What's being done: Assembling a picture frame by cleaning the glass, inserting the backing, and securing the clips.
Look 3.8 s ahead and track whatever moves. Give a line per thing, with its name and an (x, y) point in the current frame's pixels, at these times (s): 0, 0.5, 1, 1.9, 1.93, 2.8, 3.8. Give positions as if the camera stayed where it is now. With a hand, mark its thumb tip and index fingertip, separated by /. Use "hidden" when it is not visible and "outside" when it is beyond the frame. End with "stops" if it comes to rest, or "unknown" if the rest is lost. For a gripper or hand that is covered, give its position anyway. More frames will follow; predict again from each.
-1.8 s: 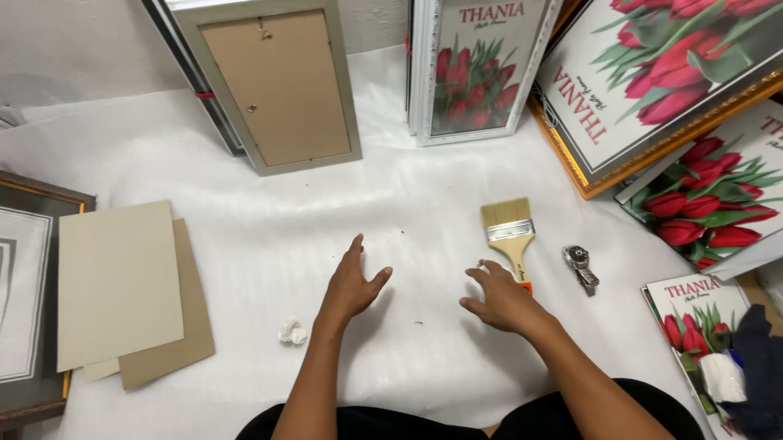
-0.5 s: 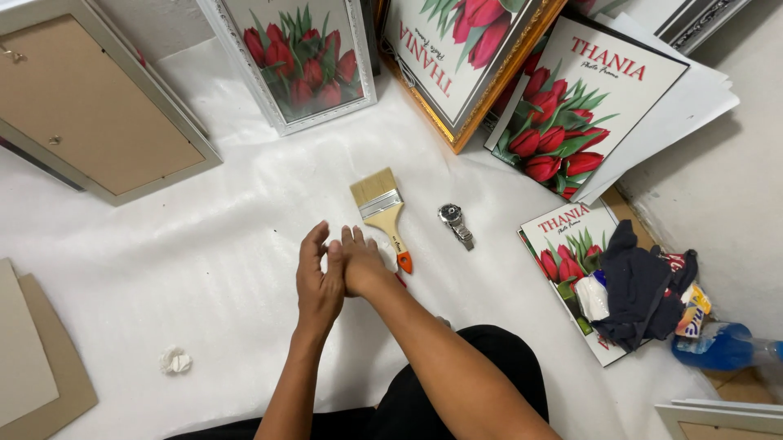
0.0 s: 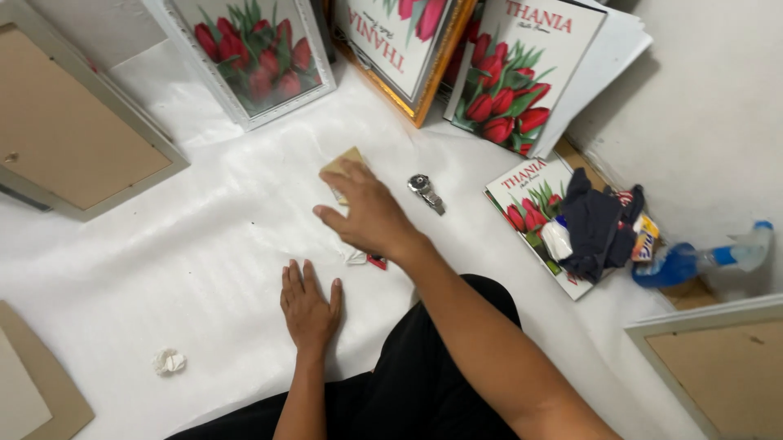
grey-silver picture frame: (722, 373) (722, 373) outside outside outside (263, 273) (271, 269)
brown backing board: (729, 381) (729, 381) outside outside outside (260, 274) (270, 269)
left hand: (338, 282)/(305, 264) (353, 259)/(324, 248) (455, 227)/(430, 197) (354, 273)/(328, 245) (354, 275)/(329, 245) (180, 293)/(171, 304) (195, 297)/(190, 308)
right hand: (321, 212)/(326, 177) outside outside outside outside (307, 225)/(316, 223) (323, 230)/(335, 202)

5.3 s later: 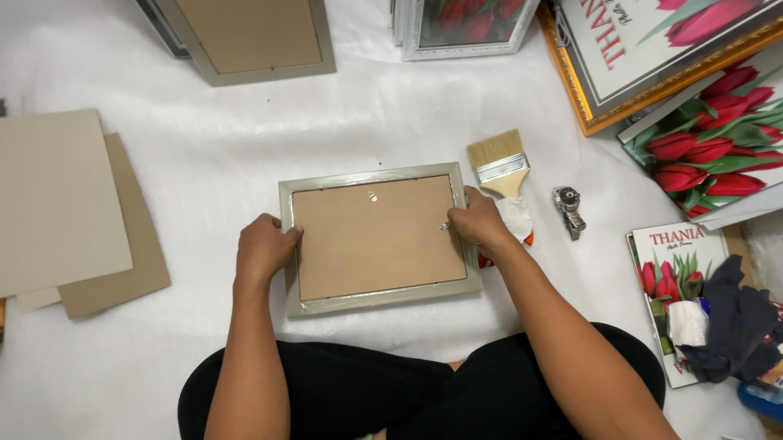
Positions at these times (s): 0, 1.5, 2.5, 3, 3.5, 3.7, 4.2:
grey-silver picture frame: (378, 238) (376, 225) (365, 221) (360, 216) (377, 215) (371, 215) (389, 224)
brown backing board: (378, 237) (376, 223) (367, 221) (362, 217) (378, 216) (373, 215) (389, 221)
crumpled white tissue: (515, 218) (516, 222) (560, 226) stops
left hand: (294, 234)/(278, 232) (306, 228)/(284, 224) (291, 192)/(287, 221) (287, 191)/(281, 213) (306, 202)/(298, 205) (292, 200)/(287, 206) (297, 216)/(268, 194)
right hand: (453, 216)/(463, 194) (527, 207)/(531, 189) (457, 206)/(467, 174) (455, 216)/(470, 187) (463, 215)/(488, 191) (464, 201)/(474, 186) (459, 203)/(480, 162)

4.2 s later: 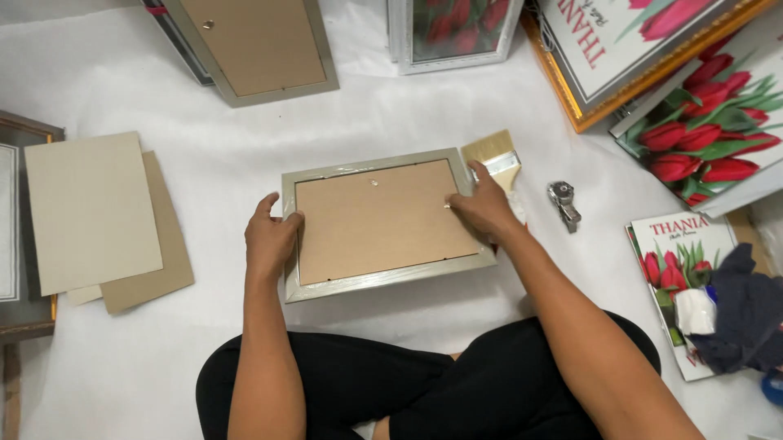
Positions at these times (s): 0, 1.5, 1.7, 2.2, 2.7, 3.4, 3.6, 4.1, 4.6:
red utility knife: (488, 248) (488, 248) (488, 248) (488, 248) (486, 242) (478, 219) (479, 222) (449, 213) (495, 237)
left hand: (302, 216)/(277, 199) (297, 229)/(284, 222) (299, 237)/(284, 224) (305, 240)/(286, 230) (306, 236)/(287, 234) (311, 242)/(295, 246) (312, 236)/(294, 240) (306, 242)/(291, 241) (303, 241)/(291, 241)
right hand: (451, 202)/(470, 165) (451, 215)/(453, 199) (451, 214)/(454, 199) (495, 207)/(503, 198) (489, 229)/(496, 246) (476, 224)/(488, 221) (480, 229)/(485, 225) (464, 227)/(468, 224) (499, 243)/(510, 238)

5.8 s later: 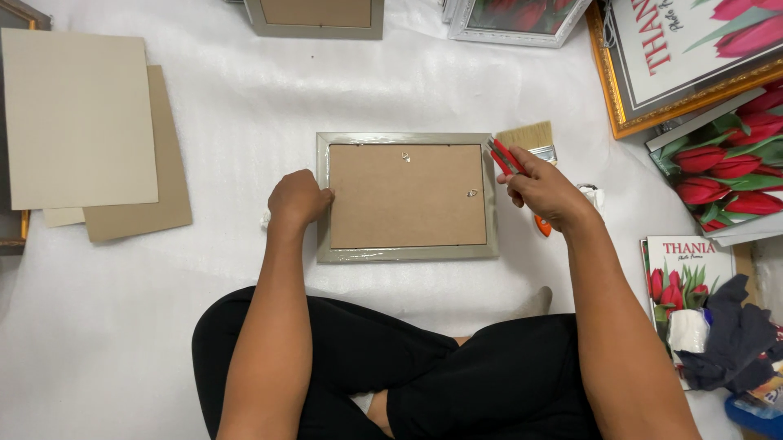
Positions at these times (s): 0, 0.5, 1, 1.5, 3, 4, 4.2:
red utility knife: (508, 161) (509, 150) (501, 158) (504, 218) (349, 257) (512, 237) (548, 231)
left hand: (327, 193)/(310, 193) (328, 193)/(311, 193) (329, 192)/(312, 196) (332, 193)/(313, 195) (323, 190)/(325, 190) (341, 217)/(320, 181) (341, 218)/(320, 182)
right hand: (510, 180)/(514, 151) (512, 159)/(518, 147) (505, 170)/(510, 152) (508, 231)/(508, 217) (349, 274)/(349, 254) (549, 241)/(529, 235) (580, 224)/(561, 222)

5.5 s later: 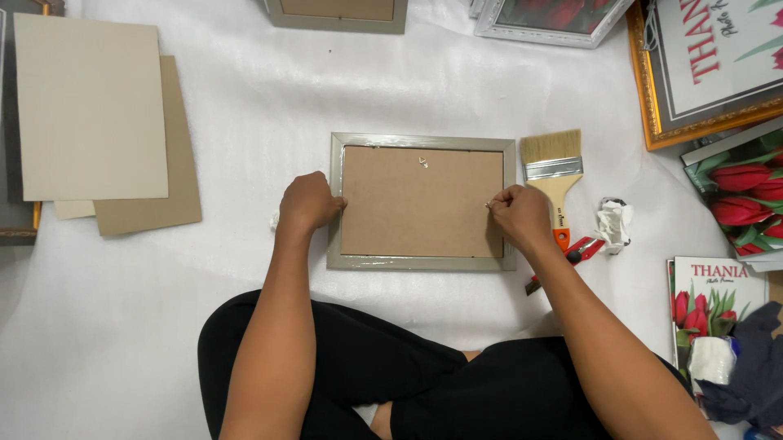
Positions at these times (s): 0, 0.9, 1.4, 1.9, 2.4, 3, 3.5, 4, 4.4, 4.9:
brown backing board: (422, 202) (424, 205) (427, 206) (429, 205) (427, 203) (430, 203) (441, 197) (413, 129) (201, 91) (227, 112)
left hand: (340, 203)/(324, 195) (340, 206)/(329, 197) (341, 207)/(332, 198) (340, 208)/(333, 198) (338, 206)/(332, 199) (338, 205)/(331, 199) (341, 203)/(326, 196) (323, 143)/(327, 131) (187, 160)/(183, 155) (272, 143)/(244, 114)
right hand: (499, 207)/(495, 209) (503, 210)/(501, 211) (504, 208)/(501, 214) (506, 212)/(505, 214) (505, 203)/(509, 194) (500, 196)/(502, 193) (522, 170)/(518, 174) (553, 134)/(541, 133) (506, 169)/(511, 163) (485, 191)/(488, 177)

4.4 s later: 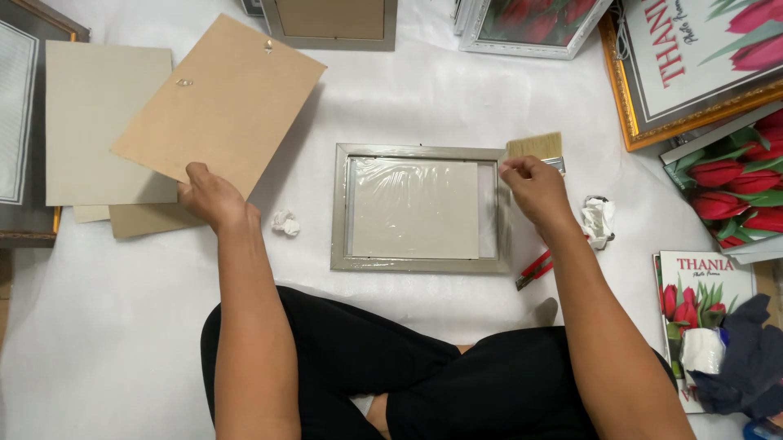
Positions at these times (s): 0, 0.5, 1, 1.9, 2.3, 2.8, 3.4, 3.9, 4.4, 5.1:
grey-silver picture frame: (421, 208) (421, 208) (424, 210) (424, 186) stops
brown backing board: (220, 110) (244, 127) stops
clear plastic sheet: (416, 207) (416, 207) (416, 207) (419, 189) (417, 188) (423, 177) (437, 101) (420, 95) stops
cream paper sheet: (415, 209) (415, 209) (415, 209) (415, 209) (415, 209) (415, 209) (415, 209) (415, 209) (425, 180) (400, 163)
left hand: (207, 169)/(203, 166) (283, 153)/(259, 127) (354, 206)/(331, 203) (361, 199)/(362, 189) (368, 224)/(349, 223) (380, 188)/(375, 197) (395, 69)/(402, 74) (378, 173)/(364, 176) (388, 193)/(355, 192) (323, 187)/(325, 186)
right hand: (499, 172)/(504, 168) (481, 194)/(483, 181) (491, 206)/(514, 201) (477, 202)/(485, 194) (477, 215)/(487, 223) (488, 172)/(487, 174) (502, 162)/(503, 149) (478, 176)/(497, 172) (478, 182)/(499, 177) (491, 177)/(492, 186)

